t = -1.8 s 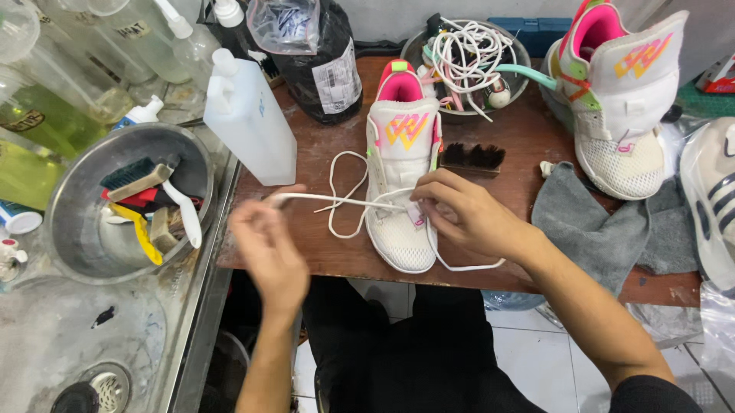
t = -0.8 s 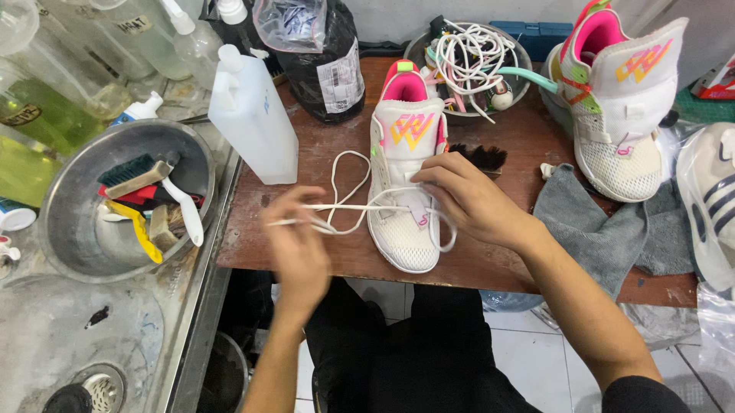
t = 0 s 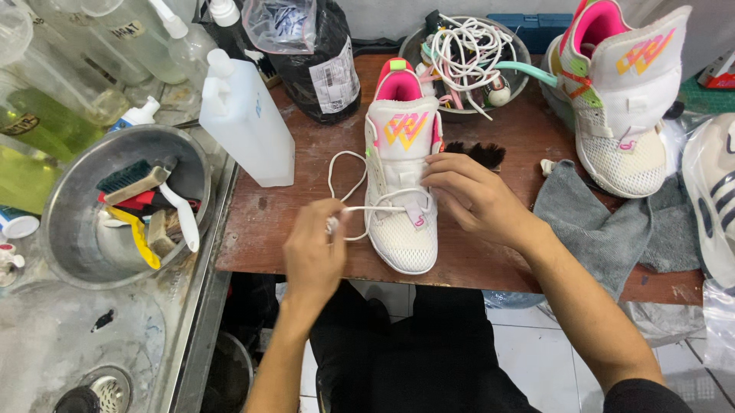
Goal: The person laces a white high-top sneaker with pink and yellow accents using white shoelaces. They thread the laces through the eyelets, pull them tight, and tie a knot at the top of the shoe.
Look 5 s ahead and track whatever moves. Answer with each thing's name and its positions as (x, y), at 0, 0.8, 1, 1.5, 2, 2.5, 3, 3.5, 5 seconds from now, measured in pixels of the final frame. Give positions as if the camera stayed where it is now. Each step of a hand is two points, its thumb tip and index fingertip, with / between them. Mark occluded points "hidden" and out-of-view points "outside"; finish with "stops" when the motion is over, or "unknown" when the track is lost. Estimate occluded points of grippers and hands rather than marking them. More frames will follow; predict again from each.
white shoelace: (356, 208) (371, 206) (374, 206) (361, 207) (358, 205) (417, 204) (435, 196) (432, 213) (435, 247)
left hand: (344, 214)/(344, 209) (375, 221)/(372, 217) (374, 217)/(370, 215) (354, 216)/(355, 200) (284, 212)/(306, 223) (214, 205)/(235, 220) (383, 234)/(384, 239) (276, 189)/(283, 213) (394, 219)/(389, 216)
right hand: (431, 189)/(423, 184) (428, 188)/(424, 185) (428, 190)/(423, 186) (408, 194)/(405, 178) (419, 180)/(424, 190) (641, 94)/(637, 119) (392, 242)/(370, 209) (544, 179)/(555, 205) (399, 206)/(398, 201)

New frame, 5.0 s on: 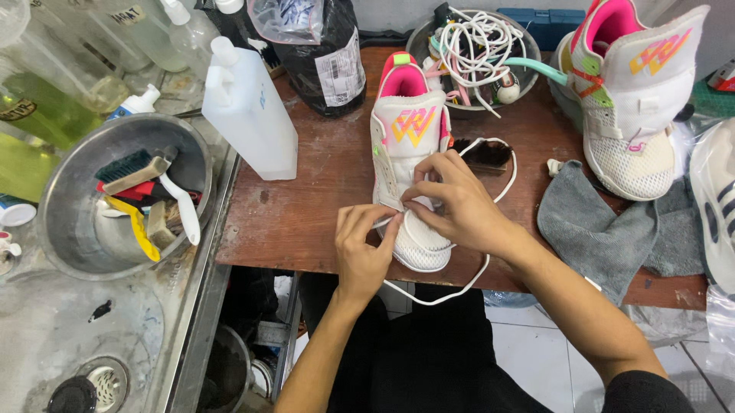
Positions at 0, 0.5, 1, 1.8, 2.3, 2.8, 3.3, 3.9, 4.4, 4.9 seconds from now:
white shoelace: (442, 247) (443, 247) (444, 246) (451, 244) (449, 220) (453, 228) (450, 222) (443, 210) (445, 179) (398, 203)
left hand: (401, 217)/(396, 214) (388, 214)/(372, 205) (396, 216)/(384, 196) (397, 213)/(389, 194) (392, 178)/(390, 166) (404, 170)/(403, 161) (409, 173)/(408, 168) (415, 180)/(414, 173) (414, 201)/(413, 184) (418, 180)/(417, 165)
right hand: (406, 204)/(406, 199) (398, 207)/(395, 192) (405, 199)/(406, 194) (404, 195)/(401, 188) (452, 159)/(449, 145) (441, 195)/(445, 187) (442, 197)/(447, 186) (452, 196)/(446, 185) (468, 126)/(476, 121) (407, 202)/(404, 195)

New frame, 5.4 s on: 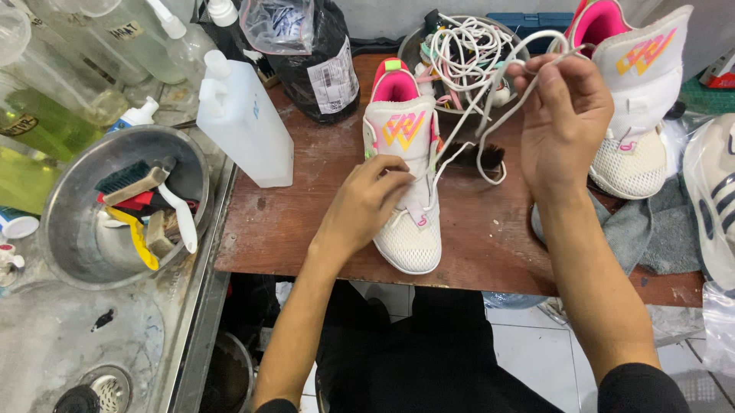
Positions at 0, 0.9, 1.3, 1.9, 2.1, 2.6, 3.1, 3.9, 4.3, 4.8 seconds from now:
white shoelace: (473, 132) (416, 181) (411, 198) (413, 200) (409, 200) (413, 200) (420, 185) (461, 157) (462, 157) (455, 173)
left hand: (408, 189)/(407, 177) (396, 230)/(392, 220) (386, 229)/(384, 225) (383, 227)/(382, 220) (383, 233)/(386, 227) (399, 236)/(378, 231) (403, 236)/(394, 205) (396, 195)/(400, 174) (391, 180)/(400, 170) (372, 174)/(395, 164)
right hand: (545, 72)/(550, 73) (407, 177)/(397, 163) (405, 169)/(393, 157) (397, 155)/(403, 150) (402, 161)/(397, 152) (406, 140)/(409, 131) (426, 97)/(431, 97) (497, 98)/(510, 57) (536, 110)/(563, 72) (483, 179)/(482, 148)

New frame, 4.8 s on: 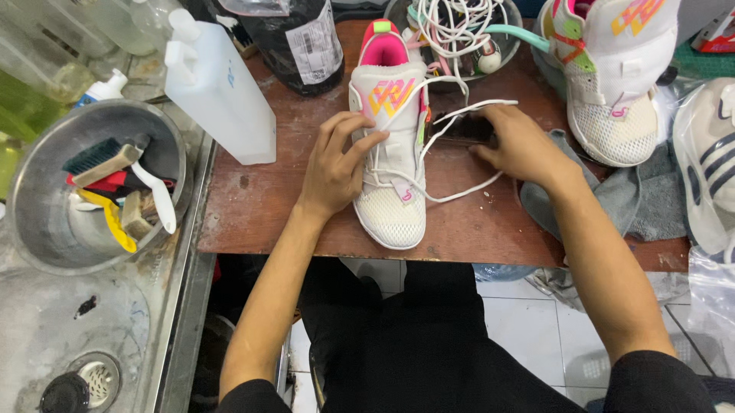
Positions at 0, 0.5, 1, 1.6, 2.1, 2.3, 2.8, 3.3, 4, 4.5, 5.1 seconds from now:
white shoelace: (442, 138) (442, 138) (442, 138) (442, 138) (451, 140) (440, 132) (441, 99) (447, 105) (441, 136) (440, 134) (468, 101)
wooden brush with dark bristles: (469, 131) (438, 196) (384, 293) (552, 134) (531, 147) stops
left hand: (362, 144)/(386, 134) (360, 149)/(388, 134) (360, 151)/(386, 134) (361, 149)/(383, 132) (382, 148)/(390, 124) (379, 173)/(382, 150) (390, 186)/(384, 176) (389, 197)/(385, 167) (394, 157)/(392, 129) (417, 137)/(422, 119) (431, 98)/(436, 109)
right hand: (476, 150)/(475, 117) (428, 204)/(427, 164) (379, 307)/(365, 278) (534, 131)/(579, 97) (424, 216)/(430, 192) (461, 161)/(457, 145) (397, 143)/(393, 130) (380, 120)/(392, 114) (446, 160)/(440, 135) (428, 130)/(423, 121) (449, 107)/(463, 44)

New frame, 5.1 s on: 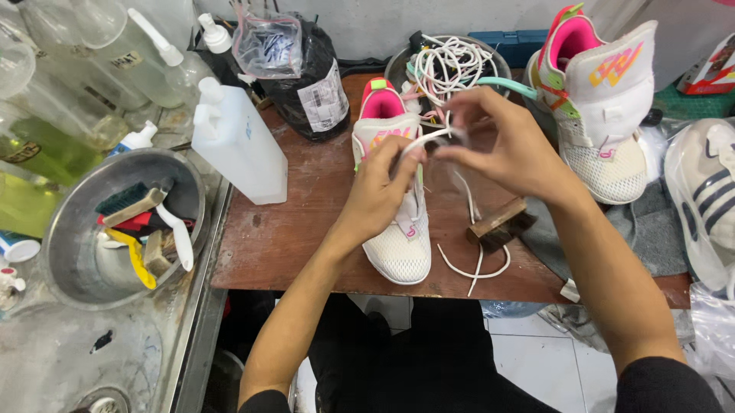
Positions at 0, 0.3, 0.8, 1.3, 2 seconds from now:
white shoelace: (450, 155) (440, 175) (417, 158) (420, 150) (410, 160)
wooden brush with dark bristles: (501, 225) (493, 225) (489, 176) (497, 195) hidden
left hand: (417, 152)/(424, 160) (405, 140)/(411, 154) (376, 118)/(386, 131) (423, 120)/(437, 106) (387, 234)/(383, 218)
right hand: (434, 159)/(443, 105) (505, 245)/(490, 216) (487, 193)/(496, 158) (400, 189)/(413, 198) (401, 151)/(398, 161)

